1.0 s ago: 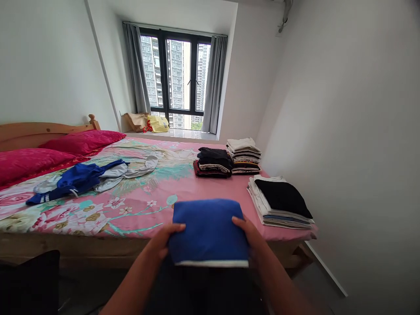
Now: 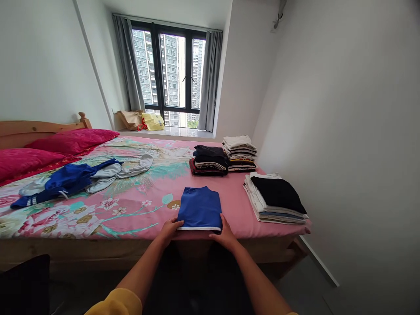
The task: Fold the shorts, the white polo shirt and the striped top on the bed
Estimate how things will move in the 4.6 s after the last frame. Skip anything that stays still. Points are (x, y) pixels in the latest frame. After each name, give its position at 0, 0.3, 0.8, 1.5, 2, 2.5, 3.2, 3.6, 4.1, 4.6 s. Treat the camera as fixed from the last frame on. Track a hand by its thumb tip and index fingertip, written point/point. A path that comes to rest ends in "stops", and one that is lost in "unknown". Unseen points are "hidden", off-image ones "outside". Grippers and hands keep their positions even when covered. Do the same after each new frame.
blue shorts with white trim: (200, 210) (199, 209) (200, 209) (200, 209) (200, 209) (199, 206) (195, 209) (192, 213) (192, 219) (192, 219)
left hand: (186, 220)/(185, 219) (184, 220)/(181, 215) (191, 275)/(195, 274) (199, 217)/(201, 209) (196, 211)/(192, 201) (194, 208)/(191, 207) (176, 202)/(183, 207) (179, 215)/(180, 212) (186, 202)/(186, 193) (194, 205)/(194, 197)
right hand: (212, 233)/(221, 214) (219, 231)/(216, 216) (217, 268)/(215, 258) (225, 243)/(222, 238) (205, 209)/(203, 201) (204, 215)/(204, 208) (209, 218)/(208, 219) (215, 211)/(213, 210) (199, 210)/(200, 201) (198, 207)/(197, 198)

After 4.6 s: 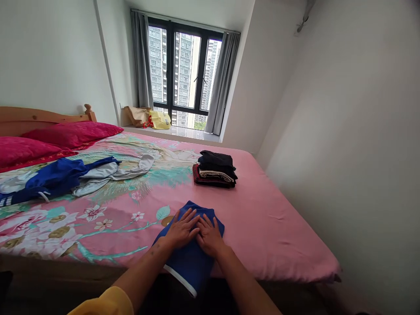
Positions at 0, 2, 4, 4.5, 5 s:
blue shorts with white trim: (191, 247) (217, 215) (218, 161) stops
blue drawstring shorts with white stripes: (56, 178) (56, 178) (56, 181) (105, 205) (178, 240)
left hand: (195, 227)/(196, 215) (192, 200)/(189, 196) (91, 178)/(91, 179) unknown
right hand: (200, 230)/(200, 217) (248, 203)/(246, 203) unknown

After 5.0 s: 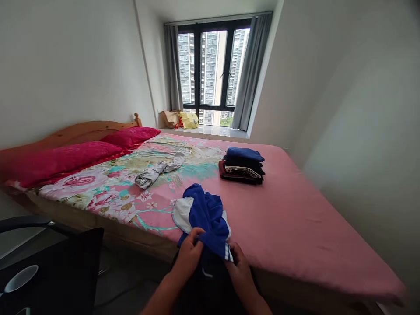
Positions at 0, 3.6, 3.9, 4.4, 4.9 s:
blue drawstring shorts with white stripes: (206, 223) outside outside outside (222, 277)
right hand: (222, 254)/(222, 250) (357, 288)/(341, 266) (290, 294)/(297, 242) (370, 255)/(358, 227) (253, 279)/(248, 277)

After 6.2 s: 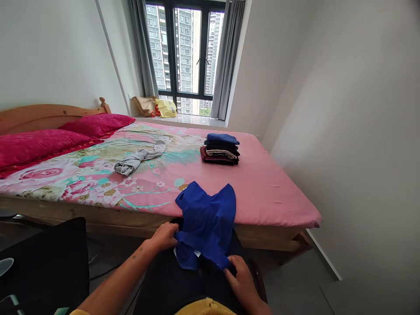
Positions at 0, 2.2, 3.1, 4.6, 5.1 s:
blue drawstring shorts with white stripes: (205, 223) (264, 245) (202, 202) (204, 214) (204, 216)
left hand: (177, 240)/(177, 235) (133, 213)/(146, 206) (172, 232)/(178, 226) (162, 250)/(169, 236) (152, 244)/(154, 233)
right hand: (228, 268)/(226, 263) (325, 215)/(303, 200) (241, 225)/(236, 218) (253, 239)/(248, 227) (261, 247)/(257, 236)

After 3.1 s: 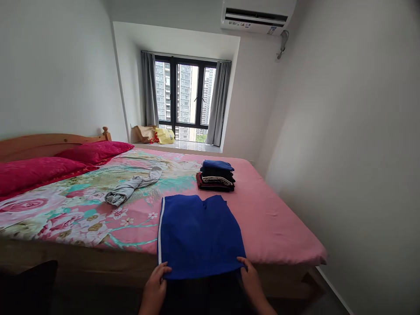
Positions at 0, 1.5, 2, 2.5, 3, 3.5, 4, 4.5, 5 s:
blue drawstring shorts with white stripes: (199, 236) (201, 252) (202, 255) (208, 284) (198, 311) (203, 312) (205, 311) outside outside
left hand: (163, 278)/(171, 269) (151, 304)/(160, 283) (141, 296)/(144, 280) (138, 239)/(142, 237) (158, 264)/(161, 269) (170, 273)/(171, 281) (165, 270)/(166, 281) (160, 275)/(160, 289) (155, 274)/(157, 282)
right hand: (242, 265)/(237, 256) (256, 285)/(250, 268) (266, 296)/(260, 281) (276, 241)/(272, 245) (242, 258)/(233, 257) (249, 262)/(242, 264) (254, 256)/(247, 259) (256, 259)/(251, 265) (265, 258)/(255, 258)

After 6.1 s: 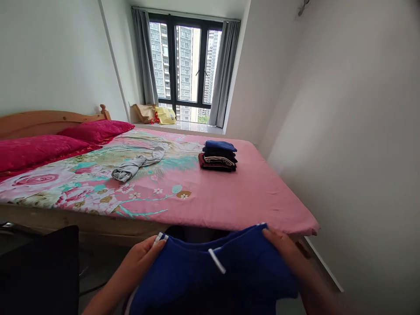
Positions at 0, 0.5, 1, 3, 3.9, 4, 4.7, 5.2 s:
blue drawstring shorts with white stripes: (211, 276) (209, 276) (210, 277) (222, 297) (215, 282) (217, 280) (206, 276) (205, 270)
left hand: (161, 245)/(162, 255) (158, 243)/(158, 249) (146, 238)/(149, 247) unknown
right hand: (265, 234)/(257, 238) (260, 233)/(253, 238) (273, 226)/(263, 230) (259, 268)/(252, 271) (287, 237)/(279, 234) (286, 234)/(276, 231) (240, 229)/(239, 236) (208, 269)/(205, 258)

